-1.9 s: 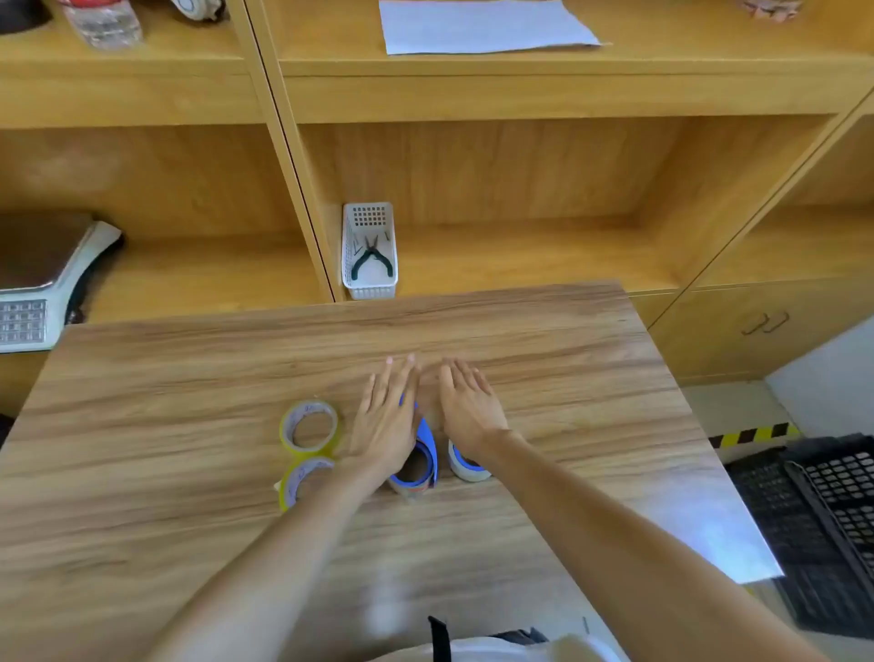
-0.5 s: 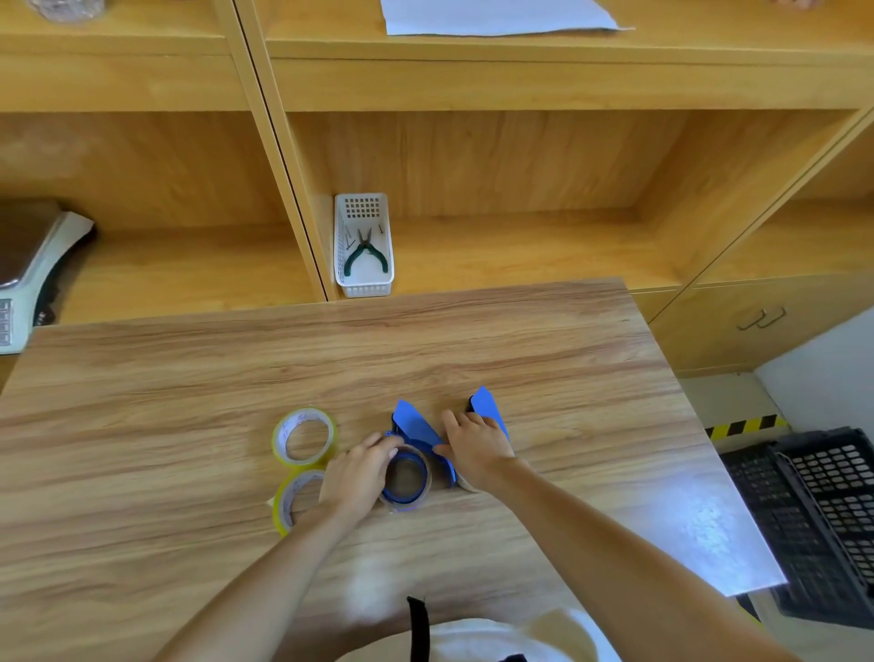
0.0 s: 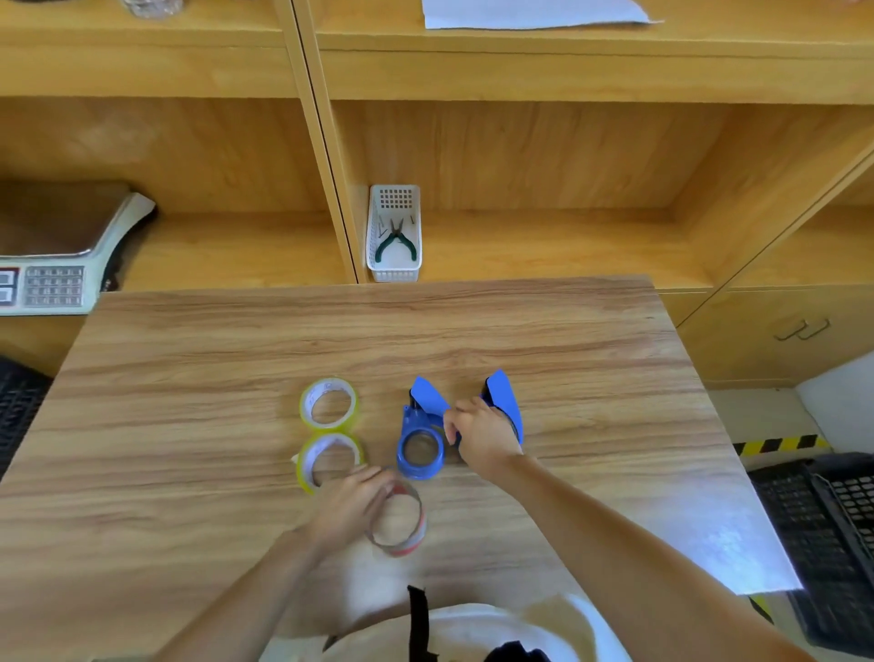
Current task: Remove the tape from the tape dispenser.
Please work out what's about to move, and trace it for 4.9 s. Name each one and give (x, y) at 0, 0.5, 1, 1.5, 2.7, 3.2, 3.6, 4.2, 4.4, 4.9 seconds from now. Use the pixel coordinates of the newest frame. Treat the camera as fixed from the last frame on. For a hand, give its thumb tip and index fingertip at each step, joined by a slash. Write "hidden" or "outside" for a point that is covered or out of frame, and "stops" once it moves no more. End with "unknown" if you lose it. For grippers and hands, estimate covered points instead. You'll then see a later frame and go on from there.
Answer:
blue tape dispenser: (423, 427) (423, 427) (423, 393) (424, 422) stops
blue tape dispenser: (503, 408) (503, 408) (489, 415) (494, 419) (504, 426) (500, 421) (515, 422) stops
nearly empty brownish tape roll: (397, 517) (367, 551) (365, 558) stops
clear whitish tape roll: (494, 436) (494, 436) (494, 436) (504, 429) (499, 440) (374, 548) (369, 549) (409, 529) (409, 529) (396, 519)
left hand: (394, 485)/(395, 489) (365, 531)/(380, 511) (462, 429)/(456, 407) (476, 419)/(474, 414) (467, 424)/(466, 427) (342, 534)/(341, 541) (337, 554)/(338, 546) (308, 548)/(326, 512) (316, 539)/(326, 509) (345, 488)/(357, 474)
right hand: (476, 436)/(454, 438) (471, 447)/(457, 459) (503, 421)/(493, 377) (520, 430)/(518, 383) (533, 415)/(514, 380) (490, 461)/(471, 437) (449, 435)/(430, 419) (422, 453)/(413, 430) (402, 480)/(417, 491) (381, 506)/(400, 509)

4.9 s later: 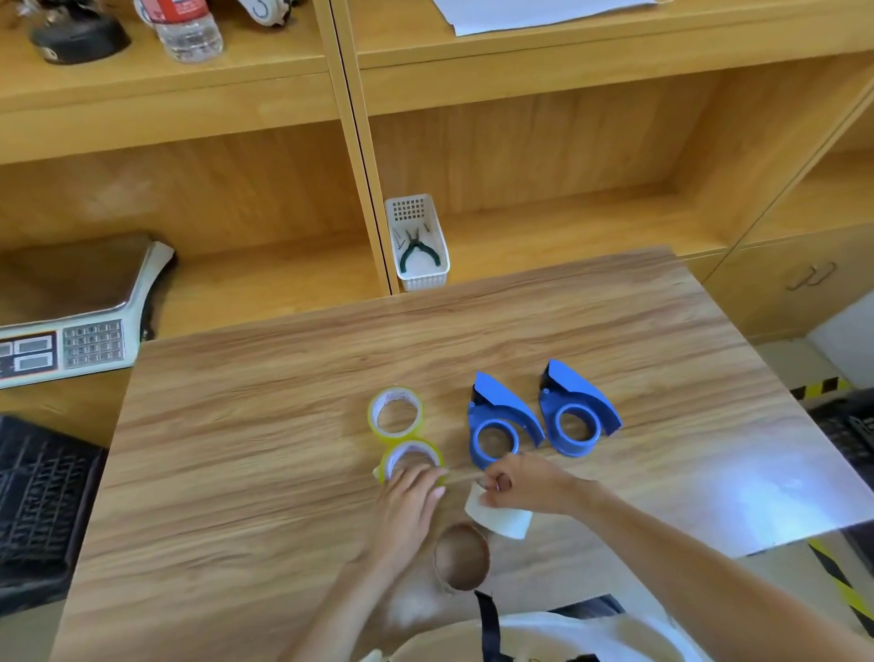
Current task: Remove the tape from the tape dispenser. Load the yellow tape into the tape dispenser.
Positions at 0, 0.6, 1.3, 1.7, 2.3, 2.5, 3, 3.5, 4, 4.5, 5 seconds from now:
blue tape dispenser: (498, 418) (498, 418) (498, 418) (498, 418) (500, 403) (503, 400) (502, 396) (502, 399) (499, 400) (501, 396) (568, 393)
yellow tape roll: (411, 464) (411, 464) (411, 464) (414, 467) (493, 425) (499, 430) (502, 429) (496, 434) stops
yellow tape roll: (395, 414) (395, 414) (395, 414) (395, 414) (395, 414) (395, 414) (395, 414) (395, 414) (398, 410) (406, 406) (526, 356)
clear whitish tape roll: (498, 509) (464, 549) stops
left hand: (441, 488)/(446, 474) (454, 524)/(455, 512) (424, 498)/(431, 481) (394, 523)/(415, 505) (494, 472)/(500, 460) (499, 485)/(503, 470) (505, 475)/(510, 456) (484, 482)/(495, 463) (433, 441)/(412, 410) (408, 452)/(413, 433) (545, 396)/(547, 382)
right hand: (480, 499)/(502, 497) (470, 599)/(476, 575) (484, 506)/(473, 502) (533, 455)/(518, 417) (547, 422)/(523, 395) (548, 418)/(524, 393) (546, 414)/(524, 392) (539, 413)/(521, 393) (528, 407)/(513, 383) (509, 414)/(489, 387) (567, 350)/(565, 332)

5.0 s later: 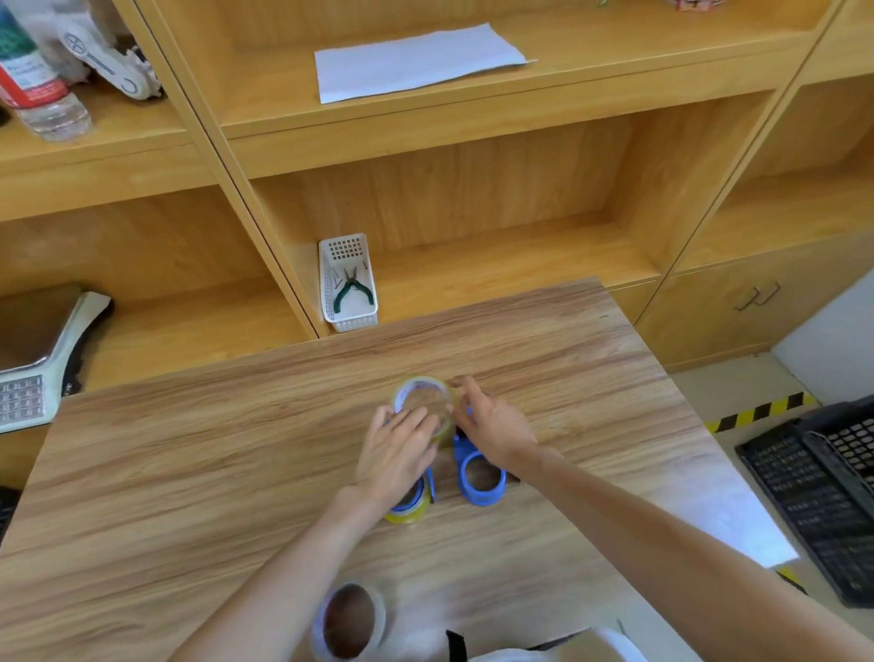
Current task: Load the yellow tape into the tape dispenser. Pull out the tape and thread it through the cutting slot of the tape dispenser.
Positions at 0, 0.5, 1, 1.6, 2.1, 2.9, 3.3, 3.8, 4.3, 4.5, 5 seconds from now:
blue tape dispenser: (421, 487) (421, 487) (421, 487) (421, 487) (421, 487) (381, 452) (383, 457) (414, 421) (480, 403) (494, 404) (481, 424)
blue tape dispenser: (479, 461) (471, 439) (470, 443) (475, 446) (476, 447) (487, 454) stops
yellow tape roll: (406, 501) (406, 501) (406, 501) (406, 501) (406, 501) (398, 488) (403, 492) (415, 454) (455, 431) (464, 428) (459, 441)
yellow tape roll: (422, 407) (475, 464) (479, 470) (481, 472) stops
left hand: (429, 452)/(430, 438) (495, 514)/(490, 499) (507, 490)/(498, 474) (479, 526)/(489, 503) (462, 498)/(469, 461) (379, 486)/(375, 454) (381, 471)/(381, 458) (368, 448)/(376, 453) (422, 399)/(468, 412) (478, 432)/(470, 410) (475, 435)/(462, 421)
right hand: (448, 405)/(453, 384) (499, 447)/(498, 437) (501, 454)/(503, 437) (517, 453)/(515, 448) (494, 438)/(481, 407) (422, 471)/(412, 426) (427, 473)/(412, 430) (435, 433)/(433, 382) (473, 425)/(474, 369) (478, 417)/(480, 367) (476, 420)/(462, 400)

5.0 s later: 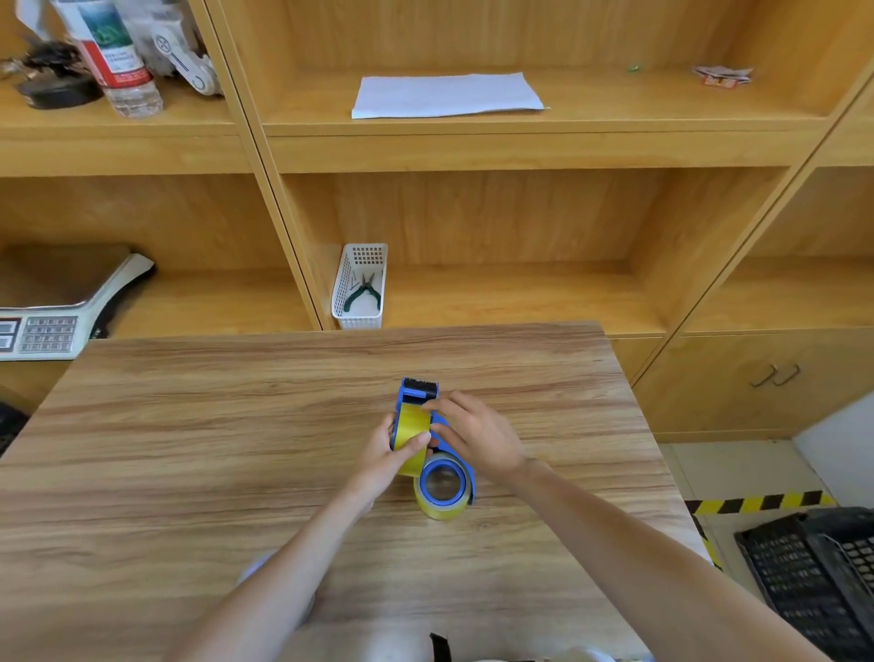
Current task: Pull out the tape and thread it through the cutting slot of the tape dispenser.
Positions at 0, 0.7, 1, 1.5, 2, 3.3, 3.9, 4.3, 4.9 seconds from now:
blue tape dispenser: (414, 410) (408, 406) (413, 401) (421, 401) (417, 409) (436, 413) (447, 418) (442, 423) (416, 400)
yellow tape roll: (412, 438) (418, 428) (421, 428) (426, 429) (419, 434) (428, 440) (439, 448) (430, 454) (397, 436)
left hand: (429, 436)/(422, 423) (436, 431)/(398, 403) (440, 421)/(415, 421) (447, 430)/(432, 422) (440, 417)/(429, 421) (439, 427)/(438, 423) (447, 450)/(451, 434) (430, 475)/(441, 436) (376, 441)/(386, 420)
right hand: (434, 423)/(426, 402) (428, 405)/(439, 408) (431, 403)/(439, 406) (433, 397)/(443, 399) (430, 398)/(437, 405) (463, 370)/(465, 377) (479, 354)/(480, 355) (476, 357)/(475, 363) (440, 381)/(430, 391)

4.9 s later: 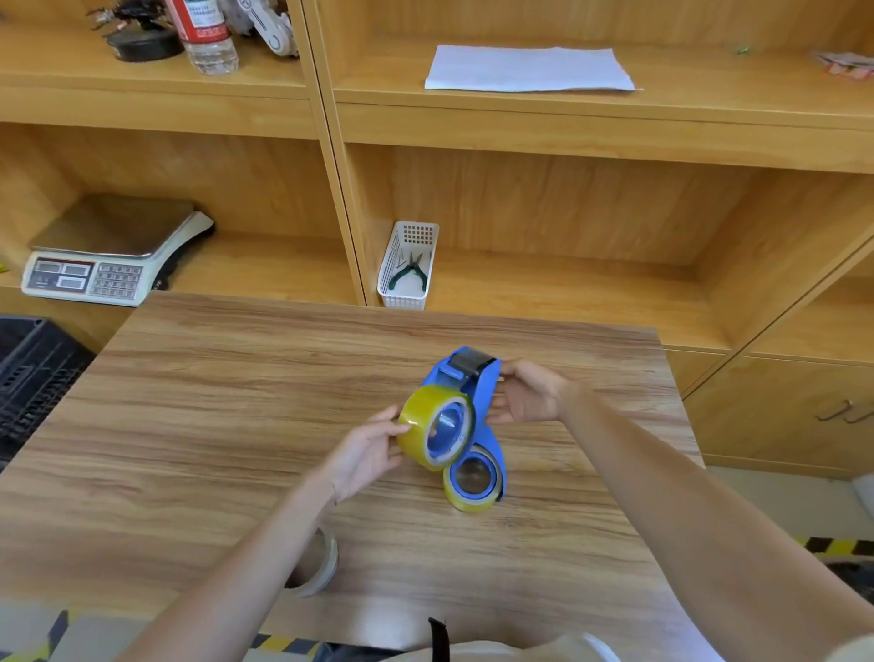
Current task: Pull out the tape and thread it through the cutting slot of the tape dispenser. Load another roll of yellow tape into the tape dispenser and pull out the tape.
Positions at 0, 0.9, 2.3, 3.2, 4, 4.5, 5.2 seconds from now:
blue tape dispenser: (460, 392) (406, 371) (381, 418) (399, 421) stops
blue tape dispenser: (482, 460) (482, 460) (471, 471) (497, 394) (482, 396) (487, 392) (489, 408)
yellow tape roll: (437, 426) (394, 398) (371, 448) stops
yellow tape roll: (471, 482) (471, 482) (470, 482) (479, 418) (471, 419) (479, 416) (478, 426)
left hand: (416, 428)/(426, 407) (387, 388)/(393, 375) (382, 427)/(391, 391) (461, 406)/(459, 413) (478, 403)/(473, 400) (489, 387)/(481, 386) (499, 386)/(474, 391)
right hand: (484, 373)/(473, 383) (440, 367)/(431, 376) (445, 430)/(446, 404) (500, 415)/(509, 358) (492, 388)/(490, 393) (501, 379)/(499, 388) (508, 380)/(507, 388)

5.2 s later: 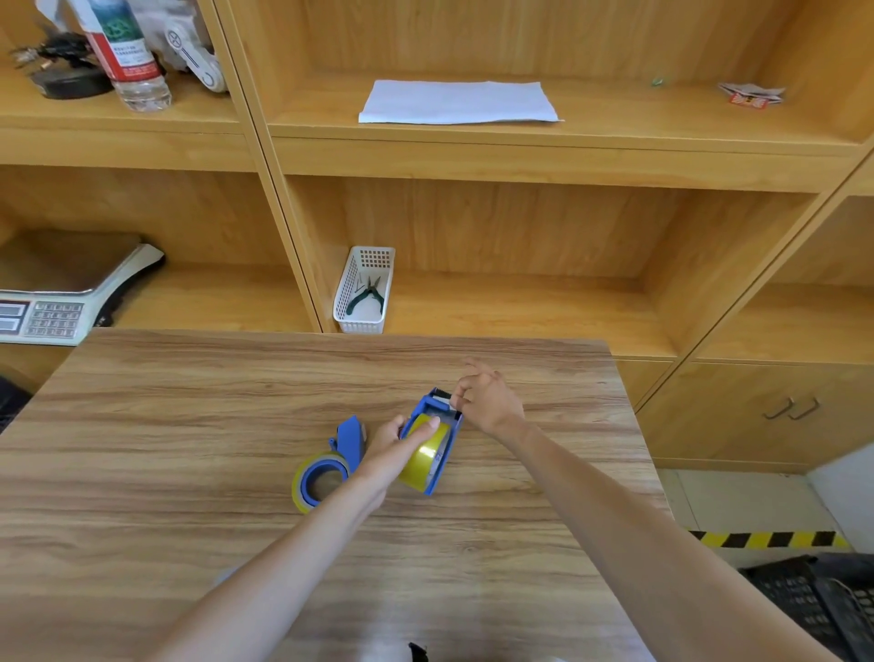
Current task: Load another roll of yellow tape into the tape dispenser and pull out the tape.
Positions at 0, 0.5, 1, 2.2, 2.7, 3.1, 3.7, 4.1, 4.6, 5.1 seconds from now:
blue tape dispenser: (434, 433) (439, 442) (450, 442) (450, 440) (455, 440) (449, 431) (442, 420) (446, 448) (436, 474) (421, 464)
yellow tape roll: (425, 452) (419, 457) (425, 457) (422, 462) (423, 464) (421, 455) (430, 447) (430, 475) (422, 505) (411, 493)
left hand: (441, 410)/(423, 415) (428, 416)/(423, 425) (433, 426)/(433, 427) (423, 451)/(428, 442) (417, 460)/(418, 440) (430, 449)/(415, 428) (421, 430)/(421, 420) (420, 453)/(413, 443) (390, 495)/(405, 459) (383, 486)/(391, 453)
right hand: (457, 401)/(455, 410) (461, 391)/(454, 399) (478, 377)/(477, 384) (495, 391)/(496, 396) (489, 434)/(480, 431) (470, 404)/(468, 395) (436, 434)/(449, 388) (443, 451)/(456, 420) (433, 477)/(450, 446) (422, 465)/(438, 434)

